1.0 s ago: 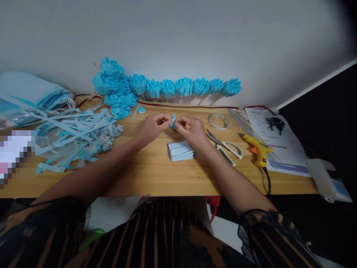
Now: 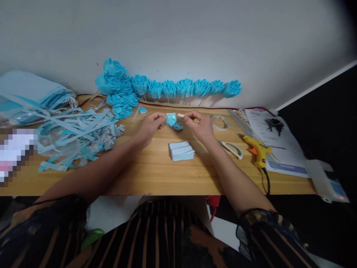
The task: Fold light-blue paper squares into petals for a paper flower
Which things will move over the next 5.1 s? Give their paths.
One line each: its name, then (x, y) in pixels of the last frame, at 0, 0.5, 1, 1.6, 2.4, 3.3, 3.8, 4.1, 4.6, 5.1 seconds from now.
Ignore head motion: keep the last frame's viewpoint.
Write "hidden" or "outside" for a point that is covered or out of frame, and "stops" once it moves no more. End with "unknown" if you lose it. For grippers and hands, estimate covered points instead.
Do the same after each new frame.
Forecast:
light-blue paper square: (171, 119) hidden hidden (171, 110) (193, 120) (182, 132) stops

